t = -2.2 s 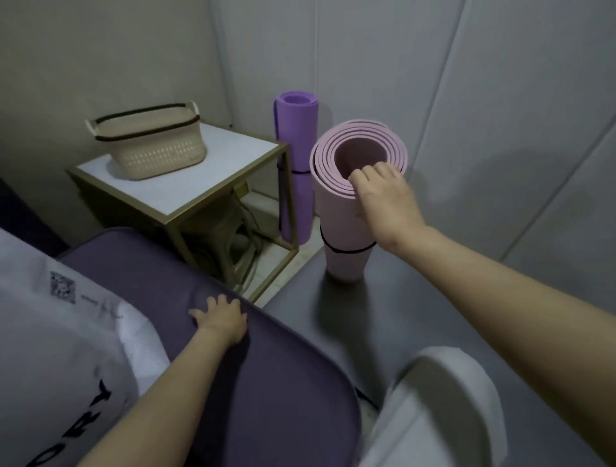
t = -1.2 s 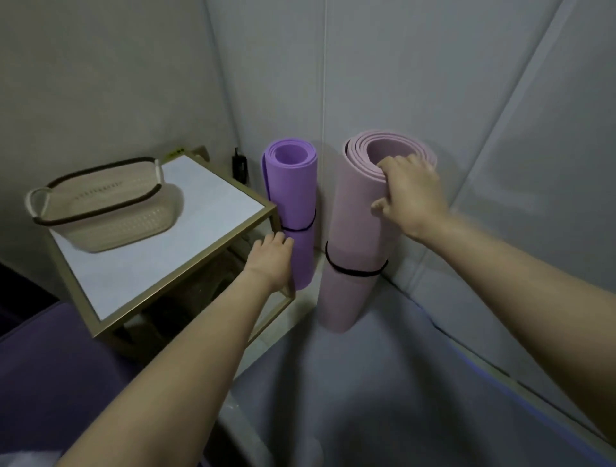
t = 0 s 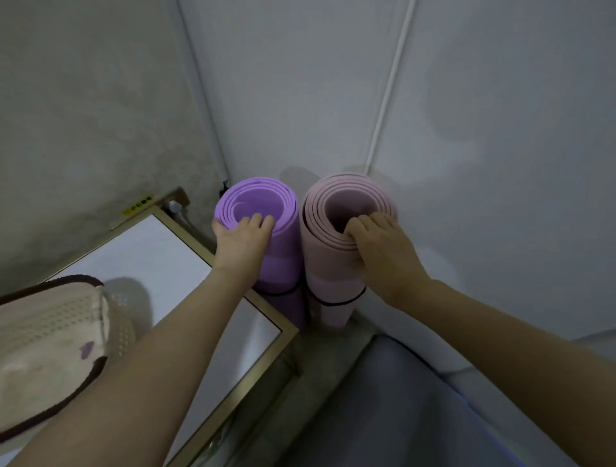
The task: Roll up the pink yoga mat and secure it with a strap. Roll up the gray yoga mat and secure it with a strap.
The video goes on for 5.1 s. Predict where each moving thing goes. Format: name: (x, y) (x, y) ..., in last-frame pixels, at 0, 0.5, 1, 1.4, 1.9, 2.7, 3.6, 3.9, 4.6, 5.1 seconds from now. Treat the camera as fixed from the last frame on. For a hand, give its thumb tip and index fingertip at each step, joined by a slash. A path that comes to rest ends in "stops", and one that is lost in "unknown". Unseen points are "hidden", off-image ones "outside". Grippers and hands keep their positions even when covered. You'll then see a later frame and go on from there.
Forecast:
rolled pink yoga mat: (337, 255) (271, 248) (262, 241) (254, 236) (241, 235) (252, 223) (261, 204) stops
rolled purple yoga mat: (271, 252) (230, 214) (225, 216) (223, 200) (216, 201) stops
gray yoga mat: (395, 419) (395, 419) (395, 419) (395, 419) (395, 419) (395, 419) (395, 419) (395, 419) outside outside
left hand: (251, 249)/(266, 216) (203, 234)/(216, 208) (203, 231)/(210, 205) (200, 212)/(210, 179) (235, 275)/(214, 247) (239, 283)/(213, 246) (300, 371)/(302, 343) outside/(326, 449) outside/(291, 458) outside/(292, 466)
right hand: (369, 266)/(354, 245) (294, 260)/(281, 237) (276, 251)/(268, 230) (268, 241)/(257, 223) (262, 253)/(250, 233) (270, 211)/(263, 189) (371, 376)/(357, 347) (387, 458)/(373, 419) outside/(342, 437) outside/(344, 429)

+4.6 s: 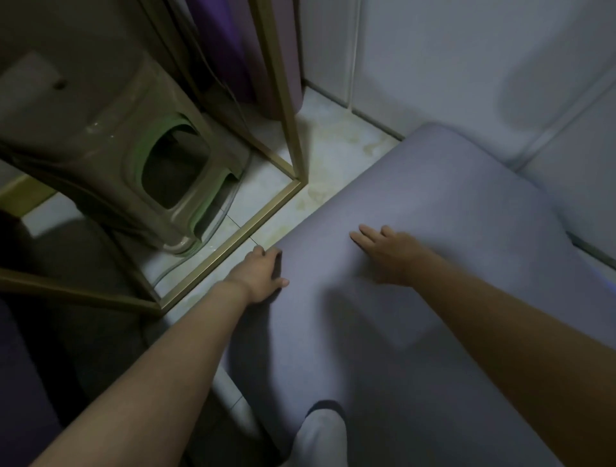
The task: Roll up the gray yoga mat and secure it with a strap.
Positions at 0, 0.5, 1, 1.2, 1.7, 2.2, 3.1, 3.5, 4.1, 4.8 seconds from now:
gray yoga mat: (414, 327) (385, 325) (418, 385) (458, 423) hidden hidden hidden hidden hidden hidden
left hand: (287, 277)/(278, 247) (307, 277)/(282, 263) (341, 274)/(312, 260) (377, 273)/(347, 210) outside unknown
right hand: (368, 273)/(350, 225) (369, 278)/(354, 219) (413, 284)/(395, 217) (453, 308)/(452, 234) outside unknown

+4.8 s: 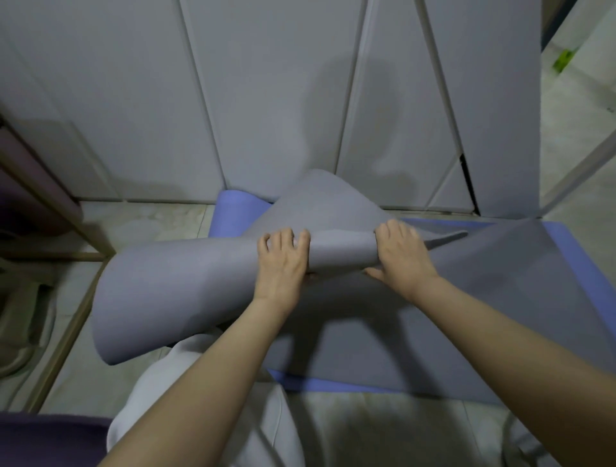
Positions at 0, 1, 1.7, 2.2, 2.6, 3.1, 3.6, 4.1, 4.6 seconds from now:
gray yoga mat: (342, 274) (301, 275) (283, 268) (285, 272) (284, 265) (291, 273) (291, 266) (289, 282) (296, 269)
left hand: (309, 283)/(297, 241) (283, 265)/(272, 246) (274, 302)/(265, 280) (263, 294)/(265, 263) (275, 268)/(271, 256) (284, 284)/(277, 262) (286, 273)/(279, 258) (276, 306)/(278, 285) (282, 284)/(277, 262)
right hand: (370, 283)/(385, 247) (304, 254)/(303, 241) (308, 282)/(296, 259) (286, 274)/(296, 256) (311, 280)/(305, 256) (292, 282)/(300, 259) (299, 281)/(299, 250) (282, 296)/(291, 267) (289, 285)/(300, 265)

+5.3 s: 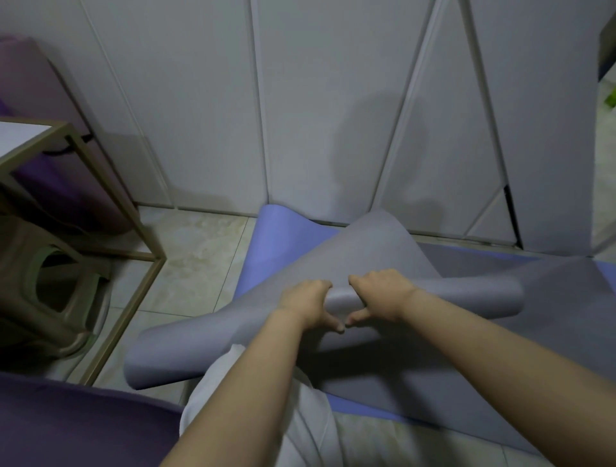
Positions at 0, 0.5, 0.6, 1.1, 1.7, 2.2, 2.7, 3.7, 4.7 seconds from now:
gray yoga mat: (342, 297) (353, 301) (354, 307) (353, 318) (360, 305) (349, 301) (361, 285) (370, 290) (373, 300)
left hand: (343, 327)/(328, 291) (356, 331)/(338, 292) (356, 340)/(339, 301) (350, 351)/(344, 316) (359, 330)/(350, 297) (342, 327)/(340, 293) (362, 299)/(346, 267) (367, 309)/(359, 263) (364, 318)/(361, 276)
right hand: (343, 316)/(353, 284) (353, 330)/(365, 296) (356, 336)/(365, 300) (366, 351)/(360, 304) (364, 327)/(357, 286) (358, 329)/(350, 286) (368, 310)/(357, 276) (376, 313)/(359, 278) (382, 325)/(369, 290)

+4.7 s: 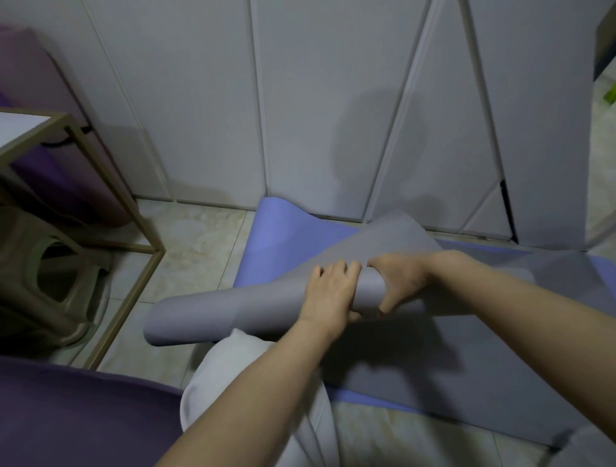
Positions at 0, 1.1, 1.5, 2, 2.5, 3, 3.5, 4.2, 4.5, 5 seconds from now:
gray yoga mat: (369, 289) (368, 314) (384, 318) (370, 328) (394, 324) (385, 312) (392, 324) (407, 324) (399, 326) (415, 328)
left hand: (359, 306)/(357, 266) (357, 345)/(358, 297) (372, 336)/(373, 296) (358, 359)/(365, 319) (381, 352)/(388, 298) (377, 334)/(379, 293) (382, 354)/(386, 301) (391, 349)/(396, 304) (386, 357)/(390, 317) (406, 361)/(404, 301)
right hand: (376, 313)/(364, 280) (375, 344)/(368, 307) (394, 346)/(388, 324) (386, 355)/(376, 307) (404, 353)/(399, 321) (405, 323)/(386, 284) (406, 353)/(391, 308) (428, 362)/(417, 314) (450, 378)/(427, 328) (440, 365)/(431, 321)

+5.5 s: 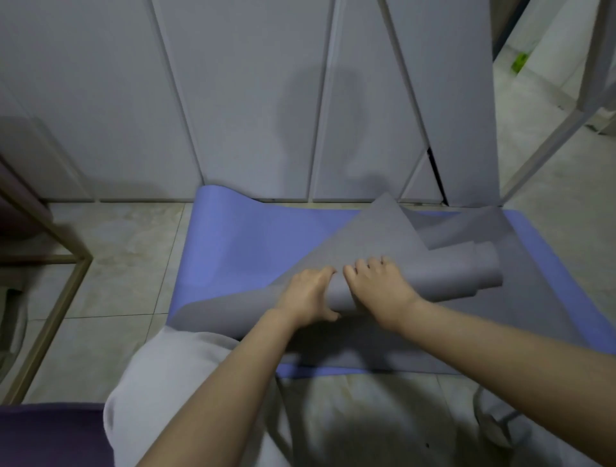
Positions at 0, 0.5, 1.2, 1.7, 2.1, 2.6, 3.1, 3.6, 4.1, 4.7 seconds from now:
gray yoga mat: (343, 287) (362, 297) (395, 309) (412, 319) (418, 326) (421, 327) (427, 330) (436, 330) (439, 335) (446, 336)
left hand: (340, 311)/(335, 274) (356, 327)/(352, 277) (366, 346)/(370, 305) (394, 355)/(400, 315) (392, 382)/(392, 317) (399, 350)/(402, 316) (405, 362)/(409, 312) (412, 353)/(412, 316) (421, 365)/(428, 322) (415, 365)/(424, 321)
right hand: (367, 303)/(359, 274) (380, 312)/(368, 274) (413, 345)/(408, 304) (429, 351)/(420, 309) (435, 359)/(432, 314) (452, 362)/(440, 317) (448, 351)/(439, 312) (455, 359)/(449, 318) (454, 357)/(440, 318) (456, 365)/(455, 333)

